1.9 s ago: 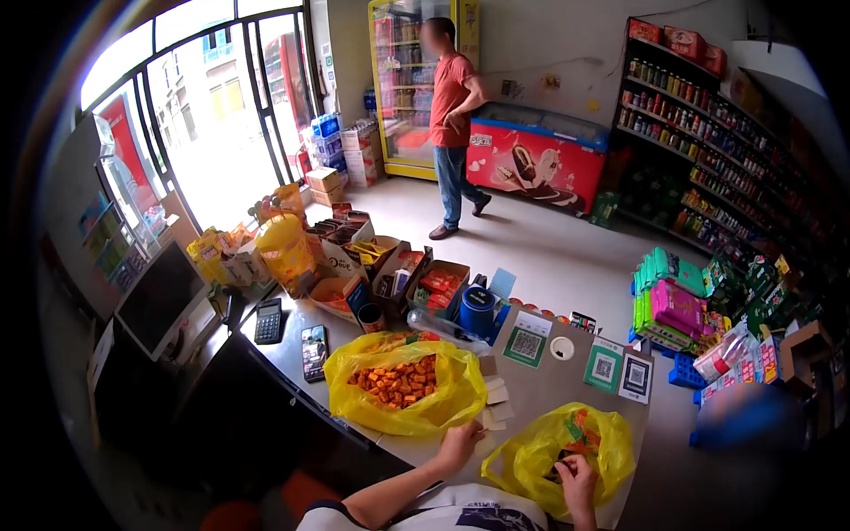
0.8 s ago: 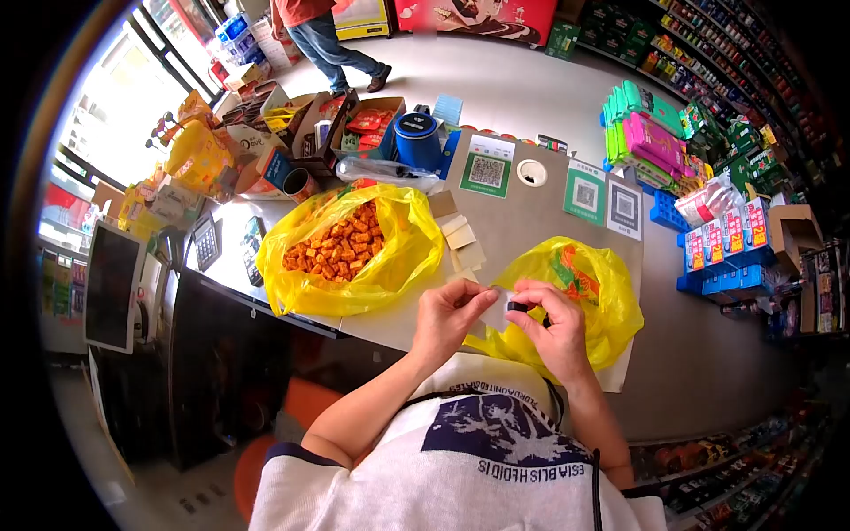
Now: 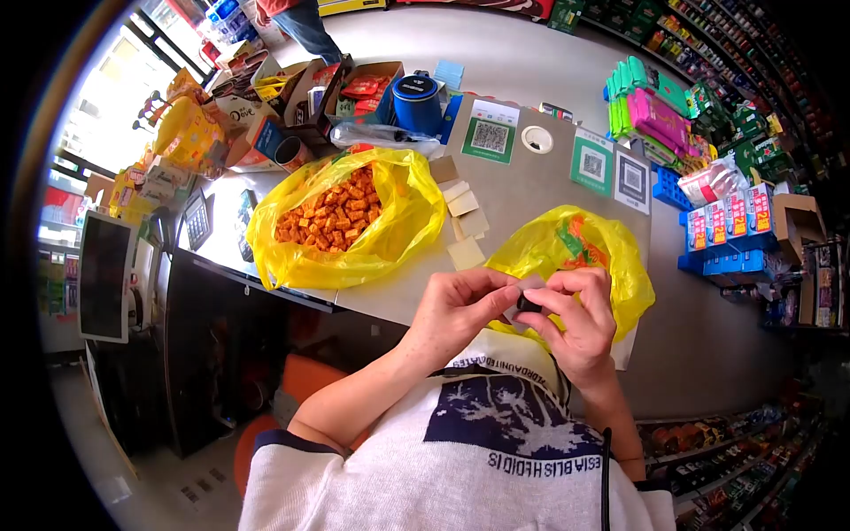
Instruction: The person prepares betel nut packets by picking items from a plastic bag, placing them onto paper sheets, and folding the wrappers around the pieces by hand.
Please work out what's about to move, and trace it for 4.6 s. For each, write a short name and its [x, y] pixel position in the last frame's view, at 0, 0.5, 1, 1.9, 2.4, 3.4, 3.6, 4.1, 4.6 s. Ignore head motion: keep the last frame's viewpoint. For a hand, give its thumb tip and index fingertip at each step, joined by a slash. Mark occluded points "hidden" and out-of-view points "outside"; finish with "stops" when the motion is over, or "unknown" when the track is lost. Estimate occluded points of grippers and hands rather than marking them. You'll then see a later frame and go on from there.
dark betel nut piece: [529, 303] [530, 302] [529, 307] [529, 309] [535, 316] [534, 310] [537, 312] [538, 315] [537, 319]
orange and silver wrapper: [523, 296] [523, 299] [528, 300] [531, 305] [534, 311] [541, 303] [543, 305] stops
left hand: [514, 292]/[522, 289] [522, 304]/[527, 280] [513, 297]/[524, 282] [516, 321]/[524, 278] [506, 293]/[518, 289] [524, 317]/[521, 306] [514, 313]/[521, 304] [523, 327]/[521, 311] [523, 327]/[521, 318]
right hand: [523, 319]/[535, 295] [531, 323]/[544, 296] [536, 319]/[546, 299] [540, 322]/[545, 311] [546, 322]/[541, 305] [539, 320]/[543, 312] [544, 319]/[547, 310] [544, 324]/[545, 315] [541, 329]/[542, 323]

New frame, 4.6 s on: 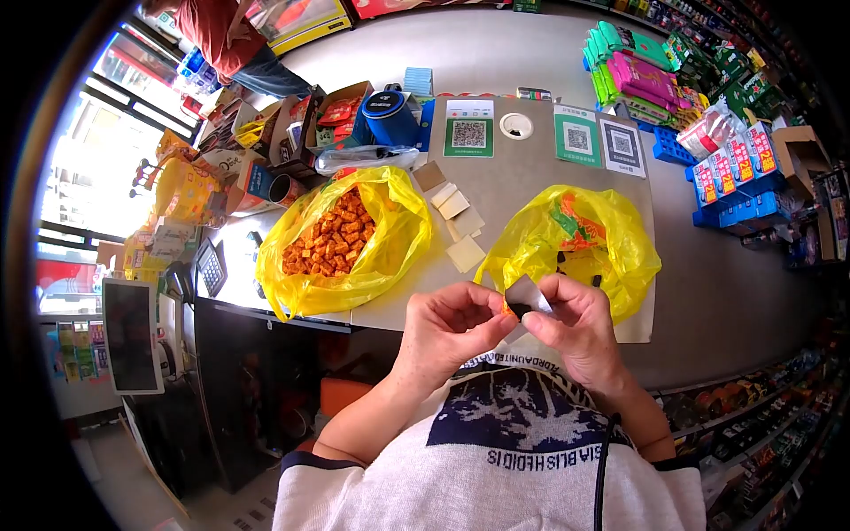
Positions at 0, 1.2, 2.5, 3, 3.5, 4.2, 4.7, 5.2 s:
dark betel nut piece: [521, 309] [533, 323] [531, 322] [534, 318] [534, 315] [525, 315] [513, 310] hidden
orange and silver wrapper: [525, 300] [535, 312] [534, 313] [538, 312] [538, 307] [527, 318] [513, 313] [513, 322]
left hand: [507, 319]/[505, 311] [520, 330]/[515, 325] [521, 339]/[510, 304] [519, 336]/[511, 313] [519, 334]/[517, 309] [512, 334]/[514, 315] [505, 321]/[494, 289] [508, 329]/[497, 299]
right hand: [527, 319]/[528, 312] [547, 328]/[544, 318] [532, 338]/[540, 324] [553, 321]/[544, 307] [554, 317]/[544, 302] [541, 312]/[535, 307] [529, 320]/[522, 300] [538, 335]/[521, 321]

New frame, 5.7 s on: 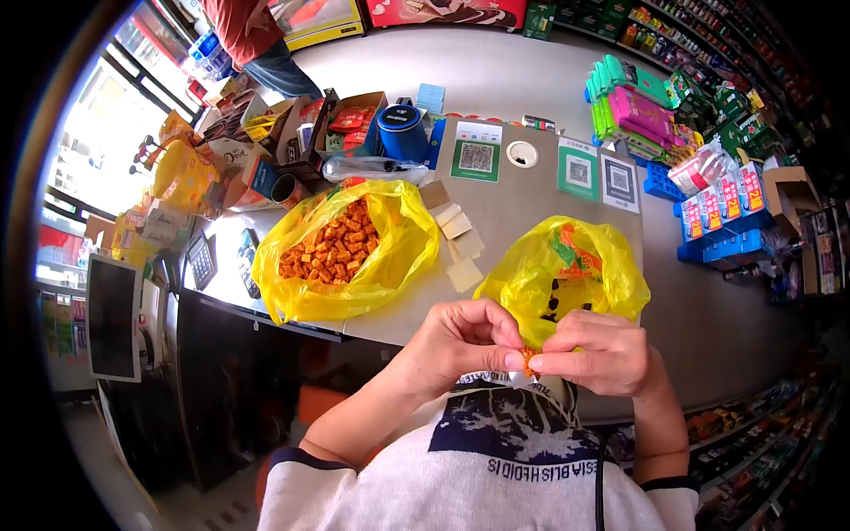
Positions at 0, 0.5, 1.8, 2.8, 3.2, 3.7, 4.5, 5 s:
dark betel nut piece: hidden hidden [536, 297] [541, 323] [545, 323] [536, 323] hidden hidden
orange and silver wrapper: [527, 362] [532, 364] [534, 294] [543, 316] [546, 316] [537, 319] [531, 329] [523, 331]
left hand: [517, 359]/[516, 341] [519, 356]/[513, 339] [529, 314]/[517, 296] [529, 340]/[514, 322] [528, 340]/[523, 324] [520, 340]/[517, 324] [517, 342]/[516, 330] [519, 346]/[493, 320]
right hand: [553, 372]/[539, 362] [547, 368]/[540, 352] [544, 320]/[556, 293] [569, 308]/[563, 301] [558, 328]/[554, 318] [551, 323]/[547, 313] [539, 338]/[535, 324] [536, 336]/[538, 320]

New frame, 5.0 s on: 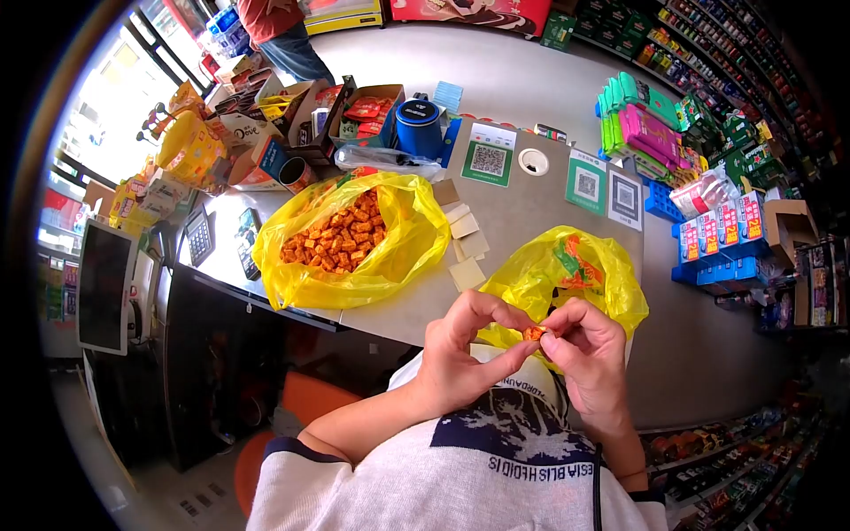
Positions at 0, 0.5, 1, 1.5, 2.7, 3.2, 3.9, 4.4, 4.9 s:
orange and silver wrapper: [534, 335] [537, 339] [536, 349] [540, 341] [553, 347] [524, 317] [522, 327] hidden hidden
left hand: [528, 349]/[506, 322] [525, 350]/[518, 339] [530, 353]/[527, 344] [530, 345]/[534, 330] [547, 361]/[547, 337] [533, 334]/[517, 309] [527, 339]/[513, 321] [320, 235]/[311, 230] [391, 253]/[391, 247]
right hand: [546, 341]/[550, 326] [548, 352]/[550, 331] [545, 362]/[546, 349] [547, 343]/[551, 331] [559, 350]/[568, 332] [545, 306]/[531, 298] [538, 309]/[526, 321] [543, 327]/[536, 326] [574, 321]/[578, 307]

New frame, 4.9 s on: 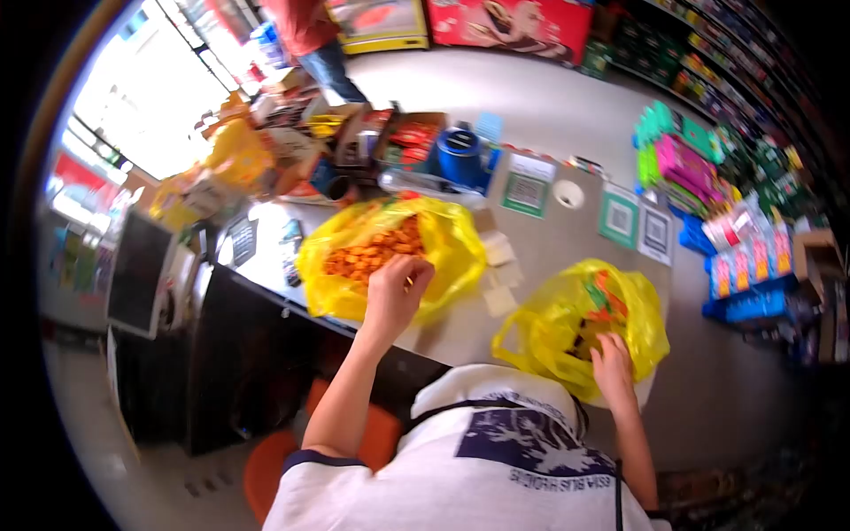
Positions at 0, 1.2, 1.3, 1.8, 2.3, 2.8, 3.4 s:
dark betel nut piece: hidden [589, 343] [591, 343] [568, 341] [552, 329] [551, 332] [549, 335]
square pale wrapper sheet: [499, 301] [501, 307] [500, 307] [504, 304] [540, 329] [547, 332] [548, 334]
left hand: [430, 275]/[430, 269] [490, 299]/[486, 299] [489, 299]/[486, 298] [496, 308]/[493, 295] [532, 330]/[534, 309] [538, 330]/[538, 311] [541, 338]/[540, 309]
right hand: [597, 351]/[602, 337] [590, 354]/[592, 335] [591, 353]/[593, 335] [567, 351]/[571, 339] [554, 340]/[557, 326] [555, 344]/[558, 328] [555, 349]/[565, 323]

